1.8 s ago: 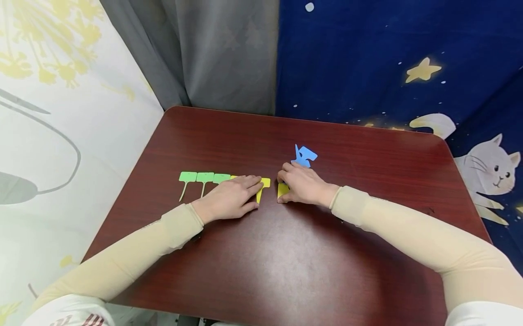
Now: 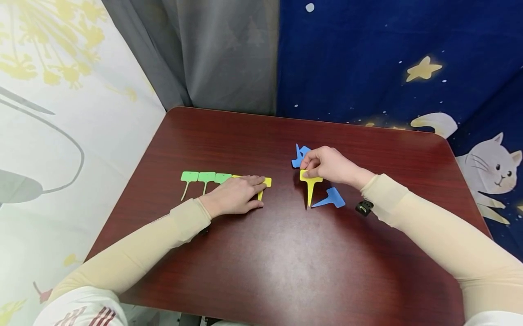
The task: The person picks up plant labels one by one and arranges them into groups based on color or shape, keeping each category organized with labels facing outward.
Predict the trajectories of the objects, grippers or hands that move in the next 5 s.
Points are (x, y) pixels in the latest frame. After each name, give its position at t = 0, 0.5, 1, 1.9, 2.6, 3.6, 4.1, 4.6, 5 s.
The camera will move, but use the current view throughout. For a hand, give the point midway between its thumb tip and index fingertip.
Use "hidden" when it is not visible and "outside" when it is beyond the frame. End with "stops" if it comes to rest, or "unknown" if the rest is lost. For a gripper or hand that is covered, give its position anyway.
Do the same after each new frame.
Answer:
yellow T-shaped plant label: (311, 183) (293, 183) (284, 186) stops
left hand: (259, 195) (260, 195) (260, 194) (260, 194) (259, 194) (263, 191) (273, 192) stops
right hand: (299, 173) (281, 174) (272, 178) (270, 181) (269, 181) (274, 178) (296, 192) (306, 202) (313, 198)

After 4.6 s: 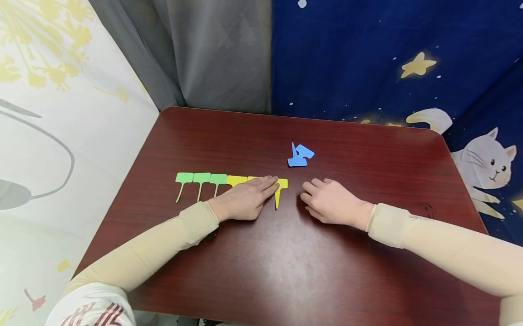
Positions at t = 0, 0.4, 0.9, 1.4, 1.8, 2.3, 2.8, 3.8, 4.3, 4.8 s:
blue T-shaped plant label: hidden hidden (324, 185) (319, 181) (312, 181) (301, 187) stops
right hand: (302, 203) (309, 200) (313, 200) (313, 190) (309, 189) (299, 202) (297, 205) (295, 192) (295, 192) (296, 183)

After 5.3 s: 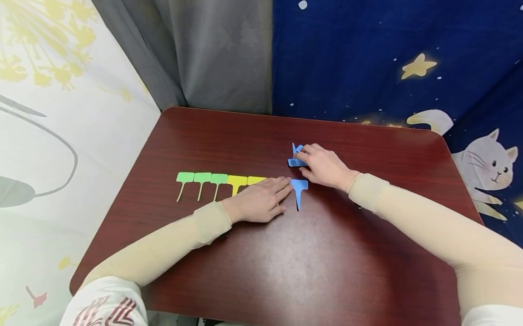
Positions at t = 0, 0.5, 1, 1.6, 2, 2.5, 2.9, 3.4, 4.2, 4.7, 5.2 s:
blue T-shaped plant label: (296, 159) (295, 160) (294, 158) (296, 151) (301, 144) (309, 142) (315, 142) (325, 151) (328, 172) (323, 181) (320, 185)
right hand: (293, 164) (290, 163) (292, 163) (297, 153) (299, 142) (305, 138) (312, 138) (322, 143) (321, 163) (316, 172) (313, 178)

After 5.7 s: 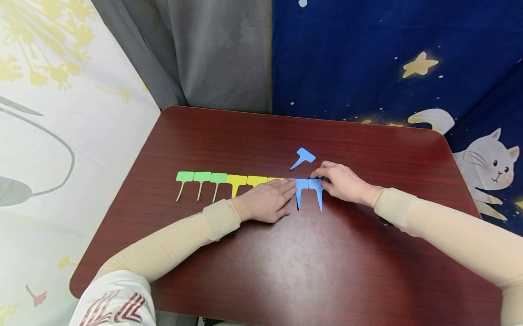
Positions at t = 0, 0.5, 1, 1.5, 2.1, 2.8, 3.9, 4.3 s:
blue T-shaped plant label: (304, 157) (304, 157) (304, 157) (304, 157) (303, 156) (303, 156) (307, 150) (316, 138)
right hand: (311, 181) (311, 184) (311, 185) (312, 167) (300, 152) (300, 153) (302, 144) (310, 129)

